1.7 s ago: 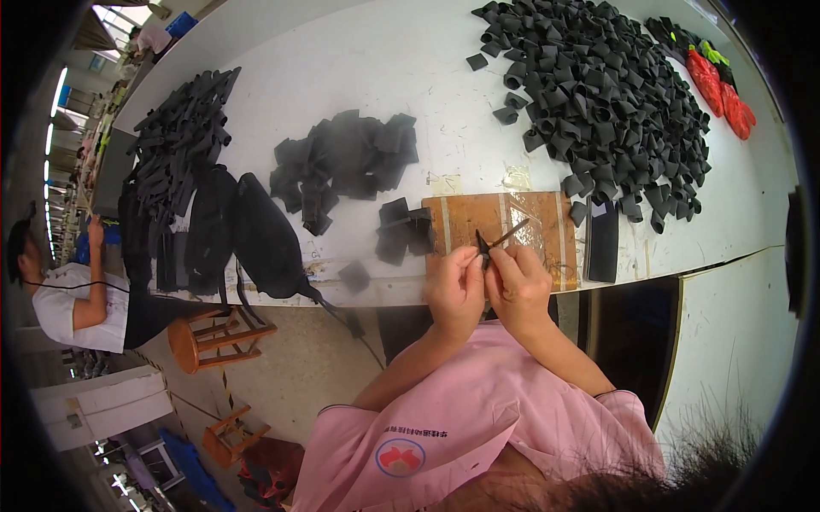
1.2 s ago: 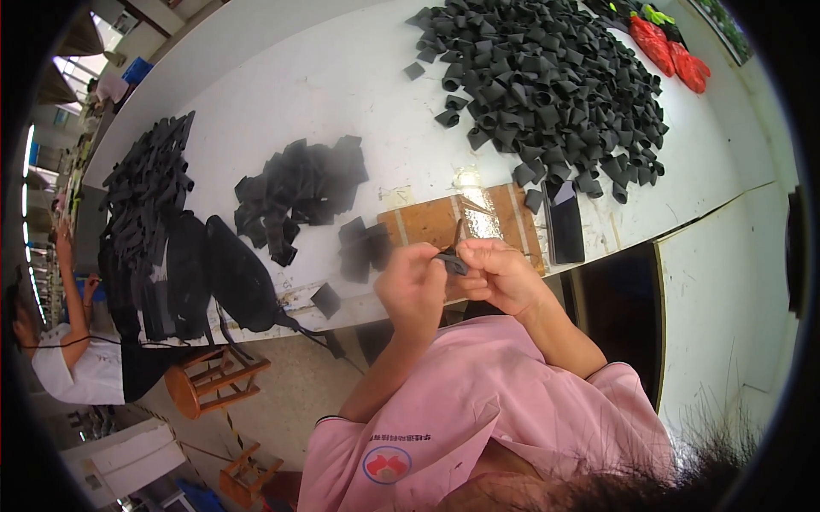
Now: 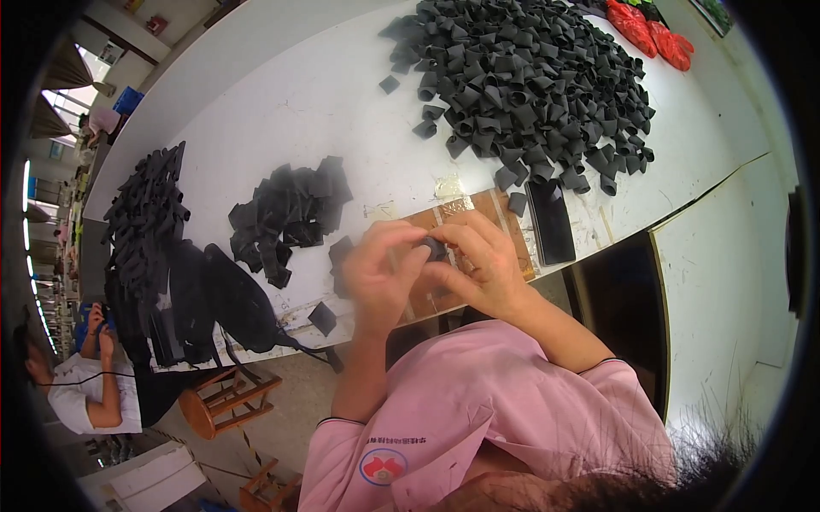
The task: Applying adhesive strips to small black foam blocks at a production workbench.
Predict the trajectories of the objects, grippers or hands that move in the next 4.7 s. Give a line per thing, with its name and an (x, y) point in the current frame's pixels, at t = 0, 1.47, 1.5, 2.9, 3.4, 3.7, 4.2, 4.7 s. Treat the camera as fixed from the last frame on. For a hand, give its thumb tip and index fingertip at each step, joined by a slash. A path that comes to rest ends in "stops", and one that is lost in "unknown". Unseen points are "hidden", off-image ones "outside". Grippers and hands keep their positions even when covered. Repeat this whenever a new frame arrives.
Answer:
small black sleeve piece: hidden hidden hidden (346, 246) (410, 276) (423, 266) (440, 269) (429, 249)
left hand: (421, 251)/(419, 235) (408, 254)/(405, 247) (409, 254)/(407, 246) (354, 259)/(349, 252) (408, 284)/(407, 276) (414, 278)/(413, 274) (416, 270)/(414, 256) (405, 241)/(393, 218)
right hand: (429, 271)/(436, 235) (438, 249)/(433, 238) (438, 251)/(434, 239) (457, 271)/(453, 282) (412, 294)/(416, 278) (436, 278)/(434, 271) (449, 250)/(450, 277) (435, 227)/(437, 233)

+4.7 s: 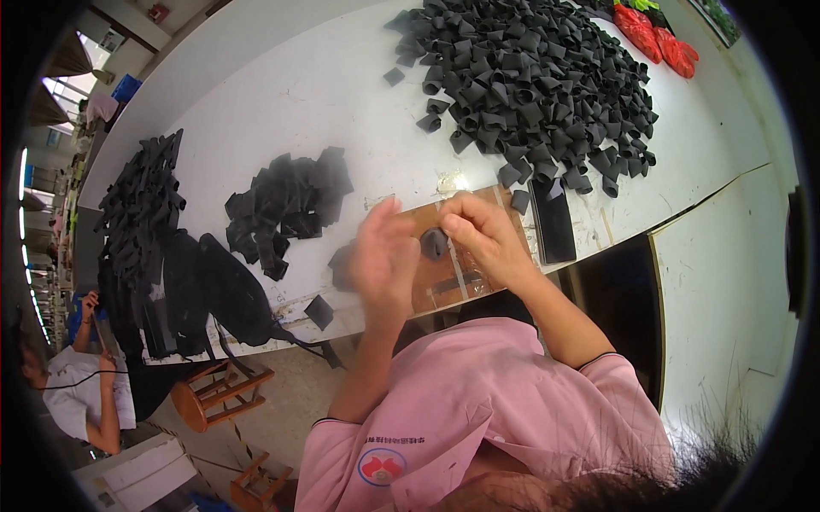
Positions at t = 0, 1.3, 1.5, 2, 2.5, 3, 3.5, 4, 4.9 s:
small black sleeve piece: (434, 243) (505, 52) hidden hidden hidden hidden hidden hidden hidden
small black sleeve piece: hidden hidden hidden (336, 259) (417, 279) (441, 306) (429, 269) (428, 249) (427, 245)
left hand: (410, 234)/(397, 210) (366, 249)/(361, 250) (368, 250)/(354, 248) (352, 258)/(348, 264) (399, 292)/(404, 283) (418, 294)/(423, 289) (425, 274)/(423, 270) (413, 266)/(404, 258) (395, 235)/(405, 215)
right hand: (442, 221)/(442, 227) (515, 132)/(495, 145) (473, 234)/(467, 250) (427, 296)/(429, 294) (433, 270)/(431, 278) (450, 288)/(450, 294) (429, 289)/(438, 270) (435, 283)/(434, 261) (439, 216)/(439, 239)

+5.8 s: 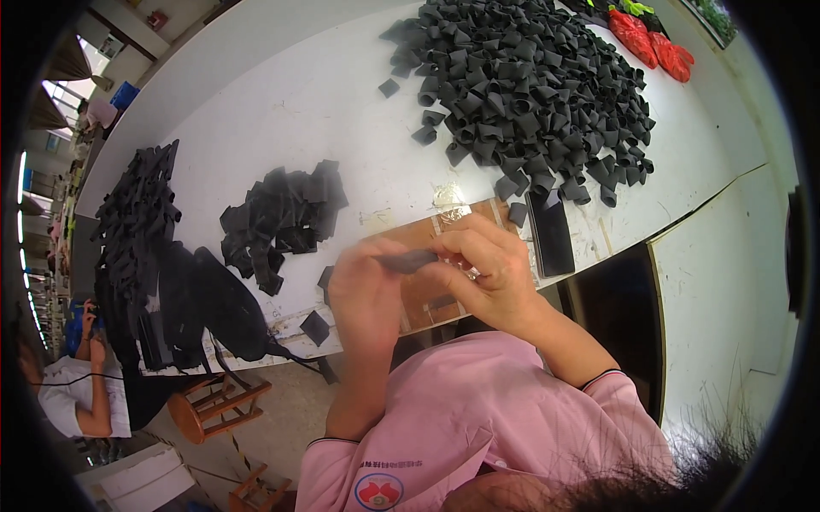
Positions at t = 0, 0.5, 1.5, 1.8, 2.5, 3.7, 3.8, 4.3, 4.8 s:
small black sleeve piece: hidden hidden hidden (353, 258) (397, 296) (416, 289) (416, 294) (430, 284) (436, 288)
left hand: (376, 265)/(382, 253) (419, 254)/(420, 246) (354, 255)/(347, 254) (338, 257)/(335, 259) (381, 285)/(385, 285) (407, 293)/(410, 291) (409, 295)/(413, 293) (416, 287)/(408, 279) (414, 290)/(409, 264)
right hand: (430, 273)/(438, 251) (442, 260)/(444, 250) (451, 281)/(449, 290) (416, 320)/(421, 315) (408, 290)/(409, 293) (424, 307)/(424, 296) (425, 312)/(424, 298) (446, 277)/(444, 269) (446, 274)/(453, 296)

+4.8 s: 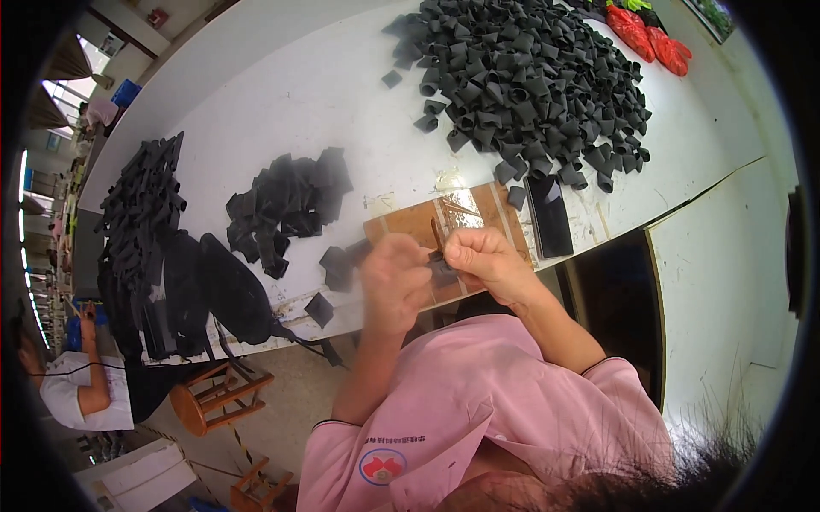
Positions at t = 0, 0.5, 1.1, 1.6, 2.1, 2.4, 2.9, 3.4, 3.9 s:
small black sleeve piece: (438, 261) (432, 232) (416, 231) (415, 235) hidden hidden hidden hidden hidden
small black sleeve piece: hidden hidden hidden hidden (404, 251) (428, 273) (431, 272) (429, 255) (439, 256)
left hand: (418, 265)/(413, 240) (411, 231)/(409, 211) (388, 235)/(392, 228) (419, 235)/(414, 231) (396, 248)/(384, 245) (411, 271)/(408, 263) (424, 268)/(421, 270) (415, 263)/(409, 256) (415, 255)/(413, 237)
right hand: (448, 246)/(454, 269) (435, 211)/(436, 230) (437, 237)/(439, 223) (445, 235)/(446, 226) (478, 212)/(466, 227) (431, 286)/(437, 272) (440, 285)/(450, 282) (444, 263)/(444, 259) (449, 241)/(449, 260)

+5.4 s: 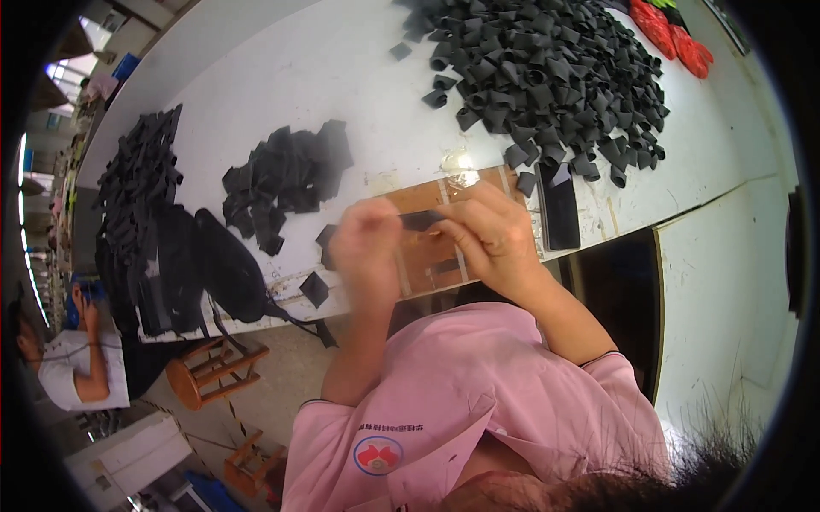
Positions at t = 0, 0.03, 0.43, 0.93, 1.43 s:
small black sleeve piece: (420, 221) (422, 221) (543, 78) hidden hidden
small black sleeve piece: (359, 230) (359, 230) (359, 230) (389, 247) (438, 271)
small black sleeve piece: (327, 244) (327, 244) (338, 232) (350, 218) (353, 223)
left hand: (395, 221)/(389, 219) (399, 221)/(393, 220) (344, 227)/(323, 219) (361, 242)/(358, 241) (413, 262)/(420, 256)
right hand: (446, 223)/(448, 214) (447, 225)/(449, 217) (519, 139)/(503, 152) (412, 272)/(424, 246) (439, 242)/(433, 253)

